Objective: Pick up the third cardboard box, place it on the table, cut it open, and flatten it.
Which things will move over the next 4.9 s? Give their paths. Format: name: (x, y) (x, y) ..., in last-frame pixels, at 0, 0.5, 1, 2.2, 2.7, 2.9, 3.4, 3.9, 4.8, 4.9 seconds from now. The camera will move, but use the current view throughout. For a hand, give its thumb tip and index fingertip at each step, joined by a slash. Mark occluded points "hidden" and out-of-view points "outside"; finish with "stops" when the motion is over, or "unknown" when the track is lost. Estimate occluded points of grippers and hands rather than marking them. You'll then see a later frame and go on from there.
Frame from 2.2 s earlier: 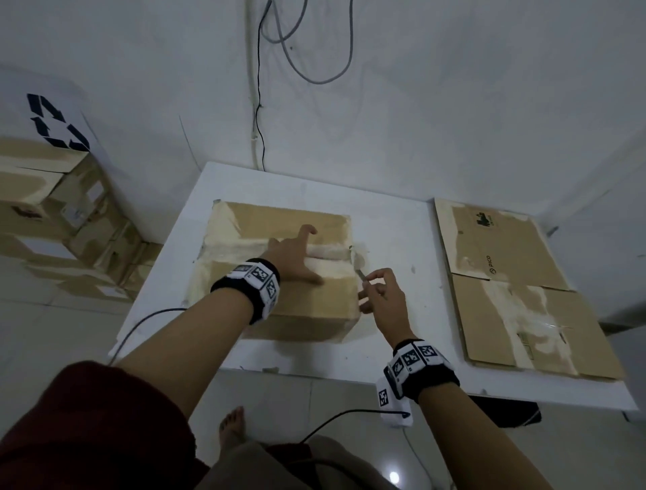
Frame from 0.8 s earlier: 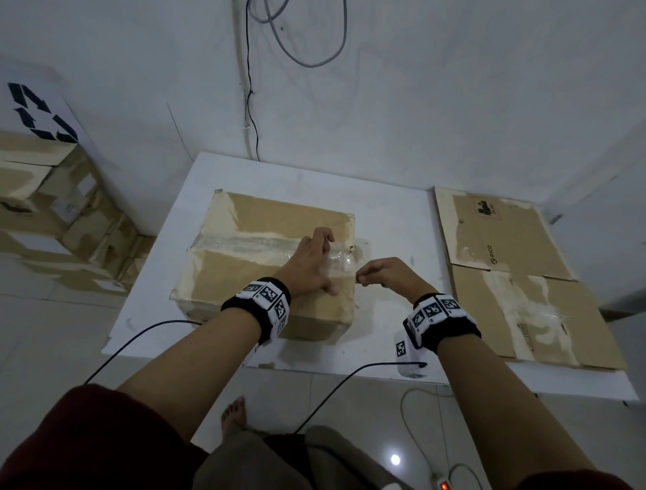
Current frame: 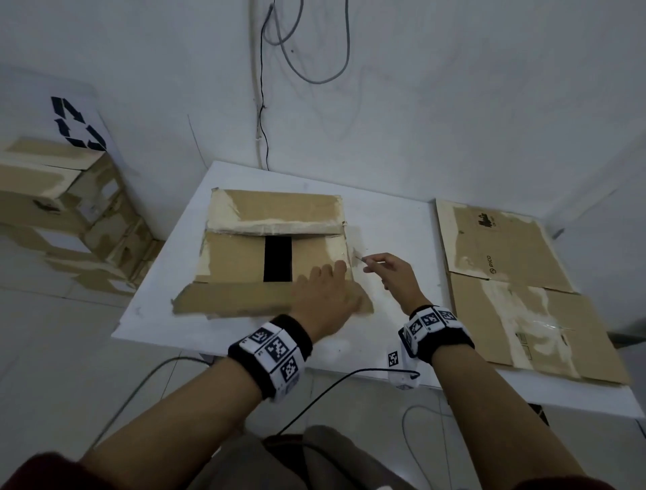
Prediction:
brown cardboard box with clear tape: (275, 255) (275, 260) (270, 262) (262, 254) (264, 258) (265, 259) (262, 257) (268, 238) (273, 247) (270, 244)
green-handled knife: (369, 261) (367, 251) (361, 240) (363, 220) (348, 223) (342, 218) (347, 233) (371, 289) (374, 297) (375, 298)
left hand: (359, 290)/(342, 268) (335, 298)/(324, 263) (328, 226)/(307, 240) (312, 214)/(277, 240) (317, 216)/(276, 244) (322, 218)/(275, 241) (324, 218)/(286, 232) (311, 168)/(309, 175) (269, 201)/(248, 159) (265, 186)/(243, 154)
right hand: (370, 259)/(367, 260) (359, 251)/(360, 250) (348, 238)/(353, 241) (366, 227)/(365, 226) (346, 217)/(344, 220) (343, 217)/(341, 220) (344, 231)/(342, 234) (373, 277)/(376, 279) (280, 221)/(317, 180) (284, 202)/(318, 178)

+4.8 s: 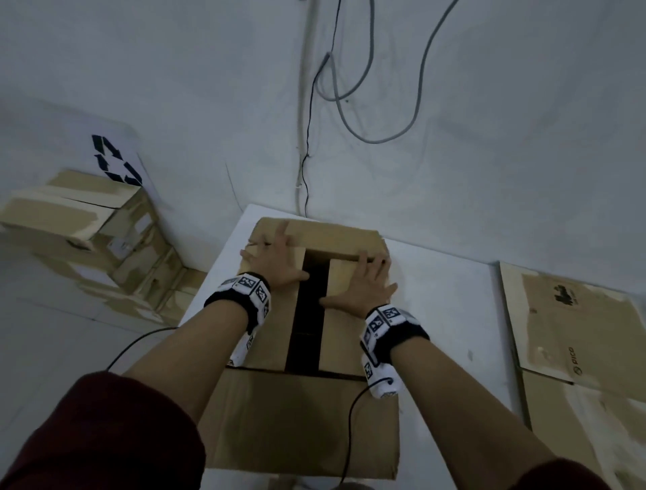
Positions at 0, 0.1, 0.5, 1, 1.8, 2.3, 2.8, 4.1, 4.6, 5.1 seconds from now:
brown cardboard box with clear tape: (308, 333) (304, 334) (305, 337) (300, 348) (298, 359) (313, 347) (302, 328) (326, 333) (320, 337) (334, 334)
left hand: (307, 276)/(286, 223) (304, 263)/(281, 220) (196, 274)/(183, 213) (219, 367)/(206, 340) (187, 336)/(151, 332) (259, 314)/(231, 317) (237, 309)/(226, 313) (321, 304)/(280, 285) (306, 331)/(293, 325) (270, 290)/(279, 307)
right hand: (318, 302)/(364, 251) (325, 285)/(366, 249) (439, 315)/(454, 288) (367, 397)/(393, 361) (330, 361)/(345, 320) (361, 323)/(368, 324) (364, 305)/(370, 316) (351, 323)/(374, 315) (337, 314)/(363, 305) (349, 318)/(369, 314)

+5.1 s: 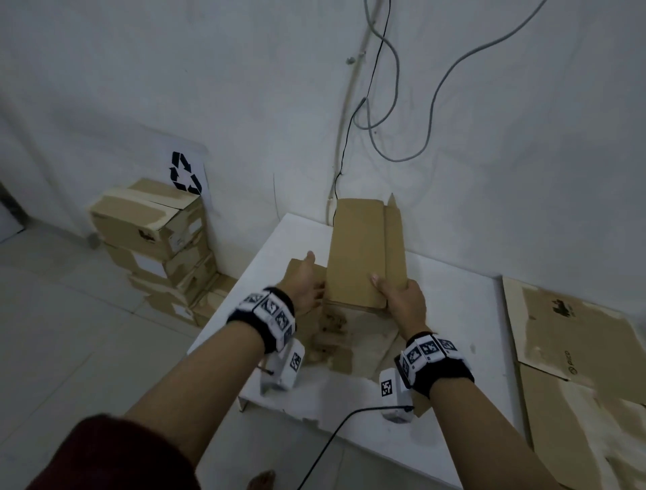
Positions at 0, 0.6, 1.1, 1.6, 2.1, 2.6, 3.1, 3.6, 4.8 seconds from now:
brown cardboard box with clear tape: (358, 291) (362, 276) (350, 273) (341, 276) (333, 295) (332, 294) (322, 295) (318, 290) (308, 290)
left hand: (314, 250)/(316, 273) (331, 219)/(322, 221) (357, 253)/(333, 225) (338, 267)/(324, 262) (302, 277)/(290, 272) (310, 276)/(283, 273) (372, 281)/(345, 249) (330, 250)/(321, 238) (313, 241)/(314, 240)
right hand: (371, 275)/(386, 280) (377, 269)/(397, 272) (370, 245)/(394, 254) (369, 250)/(395, 251) (369, 291)/(369, 289) (371, 284)/(373, 288) (361, 304)/(365, 290) (380, 254)/(357, 272) (353, 289)/(370, 278)

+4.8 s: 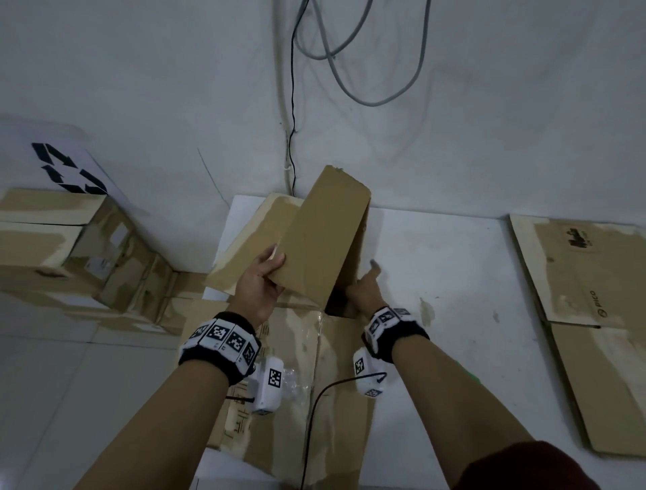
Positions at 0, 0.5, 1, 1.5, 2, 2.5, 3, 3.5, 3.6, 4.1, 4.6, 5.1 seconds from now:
brown cardboard box with clear tape: (293, 313) (293, 335) (316, 326) (326, 325) (313, 320) (316, 315) (312, 311) (314, 307) (315, 306) (318, 291) (315, 302) (313, 320)
left hand: (283, 255)/(283, 245) (285, 282)/(289, 273) (319, 280)/(310, 266) (344, 278)/(339, 257) (360, 274)/(365, 278) (315, 331)/(309, 298) (312, 339)/(304, 308) (306, 312)/(301, 291) (311, 291)/(305, 273) (310, 240)/(304, 224) (298, 321)/(293, 298) (276, 367)/(260, 340)
right hand: (348, 291)/(365, 266) (382, 268)/(349, 317) (389, 280)/(402, 276) (389, 257)/(423, 268) (408, 275)/(394, 274) (402, 308)/(398, 298) (356, 332)/(366, 307) (348, 317)/(359, 294) (343, 294)/(357, 273) (339, 243)/(348, 226) (351, 326)/(356, 300) (365, 367)/(370, 341)

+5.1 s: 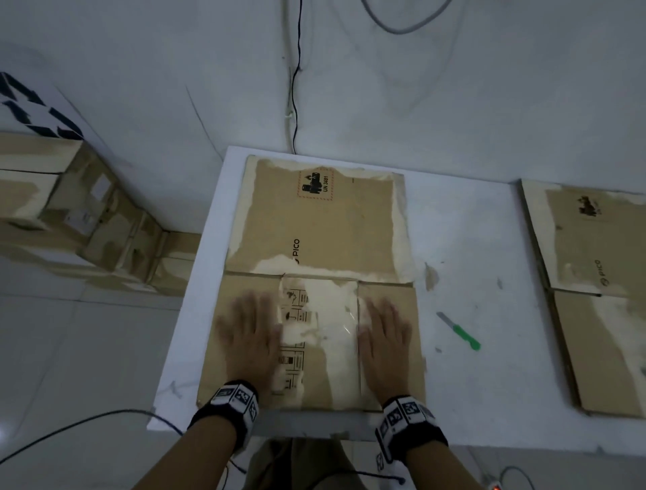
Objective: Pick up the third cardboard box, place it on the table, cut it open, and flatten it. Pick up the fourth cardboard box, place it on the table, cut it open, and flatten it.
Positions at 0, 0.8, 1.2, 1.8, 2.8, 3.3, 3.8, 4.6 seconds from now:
brown cardboard box with clear tape: (318, 280) (326, 296) (349, 292) (508, 272) (593, 298) (589, 299) (604, 278) (604, 278)
left hand: (276, 328)/(259, 301) (256, 330)/(230, 306) (278, 316)/(271, 305) (477, 283)/(467, 264) (586, 321)/(563, 307) (595, 356)/(557, 308) unknown
right hand: (367, 329)/(373, 304) (410, 333)/(417, 330) (437, 324)/(443, 310) outside outside outside unknown

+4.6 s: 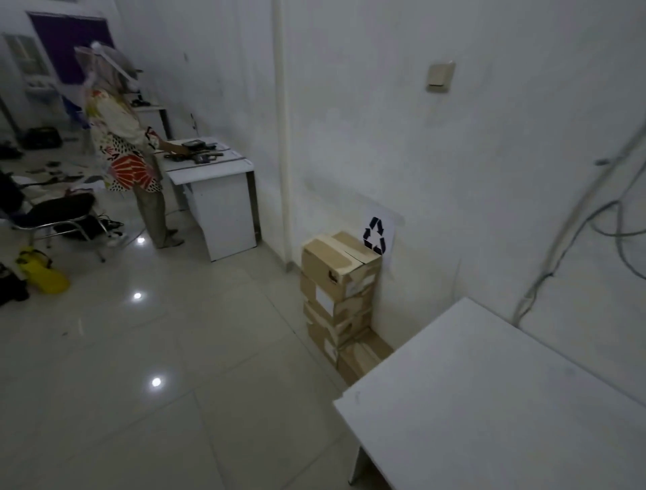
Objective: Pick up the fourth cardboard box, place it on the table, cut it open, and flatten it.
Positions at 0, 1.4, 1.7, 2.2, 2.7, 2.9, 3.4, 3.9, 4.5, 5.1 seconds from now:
brown cardboard box with white label: (363, 358) (363, 358) (363, 358) (375, 363) (376, 378) (365, 381) (347, 343) (365, 276) (477, 289) (586, 359)

